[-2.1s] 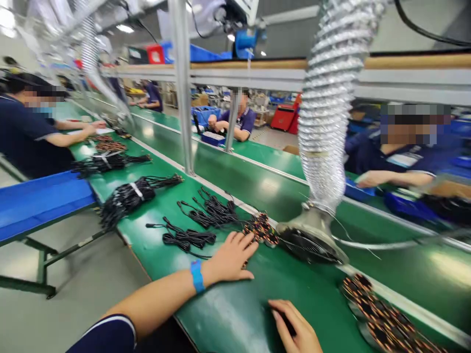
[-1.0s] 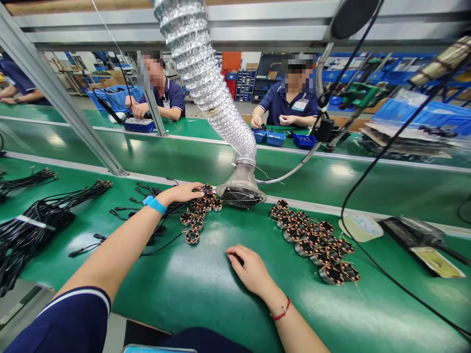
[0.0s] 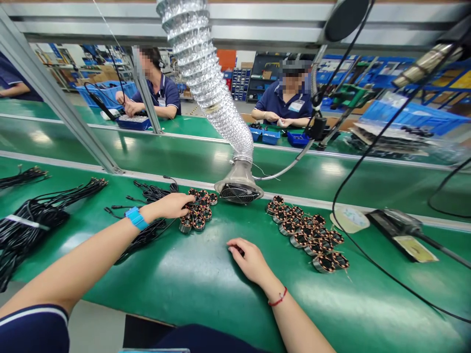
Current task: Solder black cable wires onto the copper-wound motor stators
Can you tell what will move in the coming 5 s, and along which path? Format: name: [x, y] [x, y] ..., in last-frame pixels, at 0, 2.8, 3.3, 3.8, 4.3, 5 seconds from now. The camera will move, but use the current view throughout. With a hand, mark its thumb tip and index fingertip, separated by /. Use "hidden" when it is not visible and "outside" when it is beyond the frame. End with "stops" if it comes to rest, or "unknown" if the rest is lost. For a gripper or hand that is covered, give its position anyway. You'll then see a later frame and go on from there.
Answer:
cluster of copper stators with black cables: [196, 210] [165, 192] [166, 192] [162, 194] stops
left hand: [185, 210]/[193, 203] [156, 195]/[160, 185] [155, 196]/[160, 186] [148, 195]/[159, 184] [145, 181]/[145, 177] [128, 194]/[115, 194]

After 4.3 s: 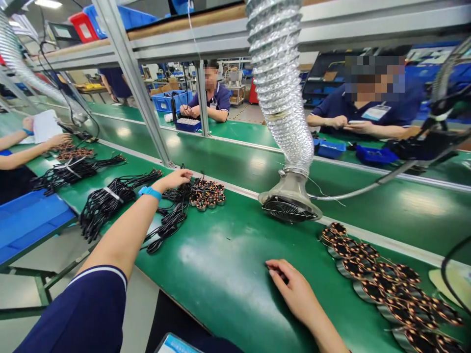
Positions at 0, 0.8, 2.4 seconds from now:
left hand: [193, 180]/[194, 176] [178, 189]/[168, 186] [204, 190]/[205, 184]

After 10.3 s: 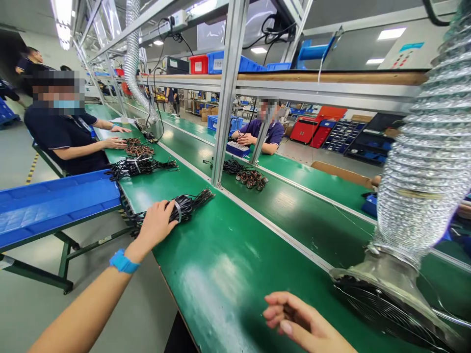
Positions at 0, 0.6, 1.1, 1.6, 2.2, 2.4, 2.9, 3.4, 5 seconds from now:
large bundle of black cables: [169, 212] [172, 229] [174, 224] [174, 228] [174, 230] [174, 232] [177, 233] [178, 235] [179, 230]
white tie strip: [177, 210] [187, 223] [192, 219] [188, 224] [186, 214] [185, 228] [186, 233] [185, 235] [192, 224]
left hand: [175, 219]/[174, 203] [191, 256]/[198, 245] [181, 217]/[184, 213] [180, 219]/[188, 217] [187, 232]/[189, 219] [182, 231]/[188, 223] [190, 219]/[186, 222] [194, 222]/[190, 217] [184, 216]/[185, 221]
right hand: [270, 308]/[259, 294] [197, 217]/[194, 211] [200, 203]/[200, 211] [196, 229]/[198, 231] [188, 215]/[189, 221] [186, 240]/[182, 245] [186, 245]/[182, 249] [190, 241]/[187, 244] [201, 216]/[196, 213]

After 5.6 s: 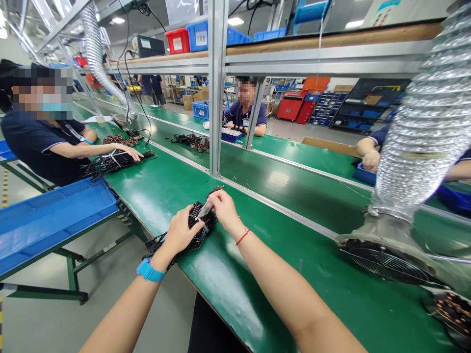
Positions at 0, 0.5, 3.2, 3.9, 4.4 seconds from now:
large bundle of black cables: [188, 227] [192, 227] [193, 212] [195, 205] [173, 200]
white tie strip: [204, 211] [263, 173] [256, 171] stops
small bunch of black cables: hidden hidden [235, 282] [267, 286] [270, 278]
left hand: [201, 220]/[194, 206] [202, 228]/[189, 203] [232, 292]/[238, 277] [228, 218]/[226, 198] [206, 193]/[202, 188]
right hand: [211, 197]/[210, 200] [317, 135]/[318, 136] outside [315, 339]/[309, 304] [272, 237]/[267, 230]

